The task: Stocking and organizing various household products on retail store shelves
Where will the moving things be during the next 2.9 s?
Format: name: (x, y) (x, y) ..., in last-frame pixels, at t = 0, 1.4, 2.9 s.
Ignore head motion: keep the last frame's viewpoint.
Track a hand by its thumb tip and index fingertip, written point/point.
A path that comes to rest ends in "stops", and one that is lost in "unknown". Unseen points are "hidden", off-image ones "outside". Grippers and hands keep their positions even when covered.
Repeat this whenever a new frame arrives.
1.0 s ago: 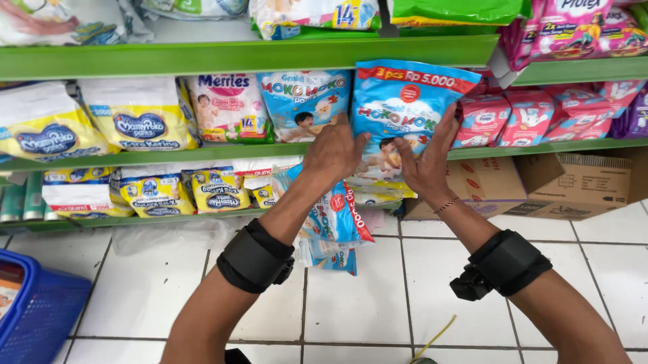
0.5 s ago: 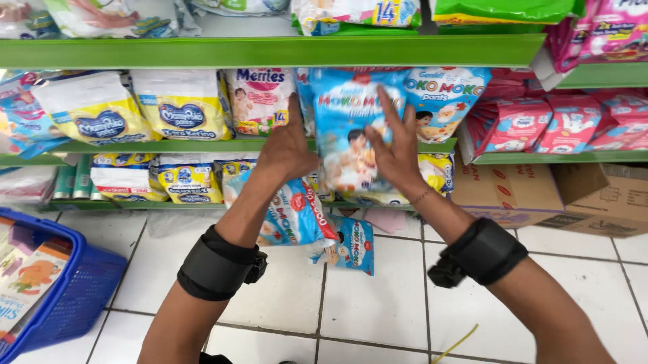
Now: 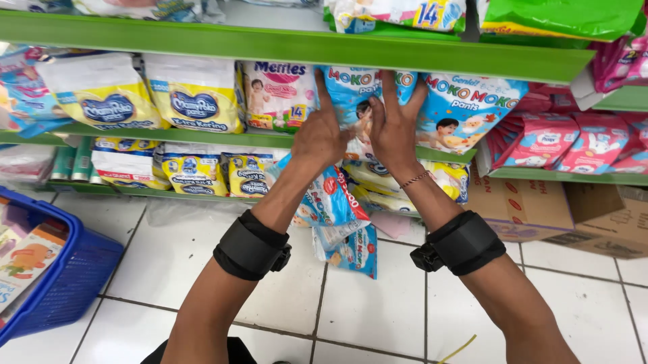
blue Moko Moko diaper pack: (364, 109) (378, 114) (386, 130)
bunch of blue Moko Moko diaper packs with red price band: (332, 207) (336, 205) (330, 240)
left hand: (349, 134)/(307, 71) (360, 97)/(316, 60) (378, 155)/(384, 115)
right hand: (374, 99)/(390, 65) (369, 128)/(367, 96) (379, 256)/(338, 176)

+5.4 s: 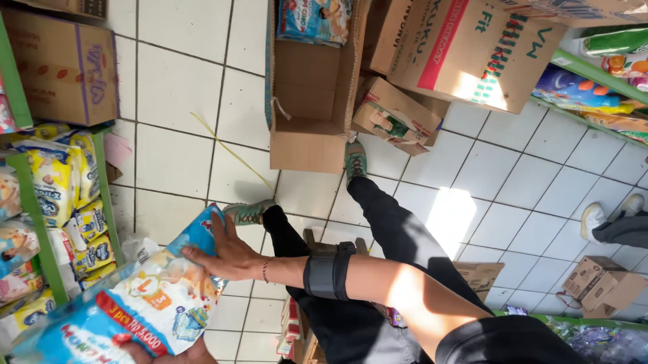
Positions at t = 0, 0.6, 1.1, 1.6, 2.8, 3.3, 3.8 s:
bunch of blue Moko Moko diaper packs with red price band: (137, 303) (263, 182) (332, 102) (259, 91) (236, 38) (252, 54) (276, 32)
right hand: (185, 255)/(214, 214) (307, 174)/(286, 153) (352, 132)/(341, 118) (294, 111)/(284, 99) (259, 36)/(242, 30) (277, 43)/(245, 29) (311, 49)/(297, 32)

